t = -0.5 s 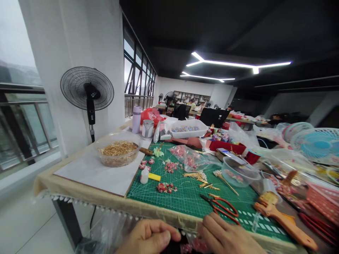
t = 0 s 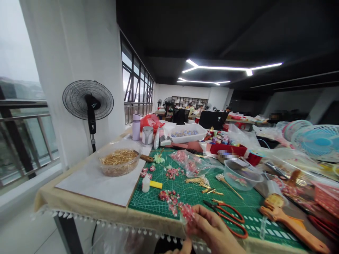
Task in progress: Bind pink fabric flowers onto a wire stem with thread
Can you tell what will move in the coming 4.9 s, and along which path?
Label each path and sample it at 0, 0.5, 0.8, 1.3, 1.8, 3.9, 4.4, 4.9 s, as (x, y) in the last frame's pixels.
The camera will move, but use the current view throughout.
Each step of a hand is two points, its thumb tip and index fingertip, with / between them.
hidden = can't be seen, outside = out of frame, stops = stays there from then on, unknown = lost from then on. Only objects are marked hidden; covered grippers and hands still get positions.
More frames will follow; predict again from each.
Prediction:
pink fabric flower sprig: (184, 211) (185, 230) (185, 239) (185, 247) (187, 252) (190, 252) outside outside
right hand: (190, 213)/(189, 220) (194, 229)/(189, 234) (195, 233)/(193, 242) unknown

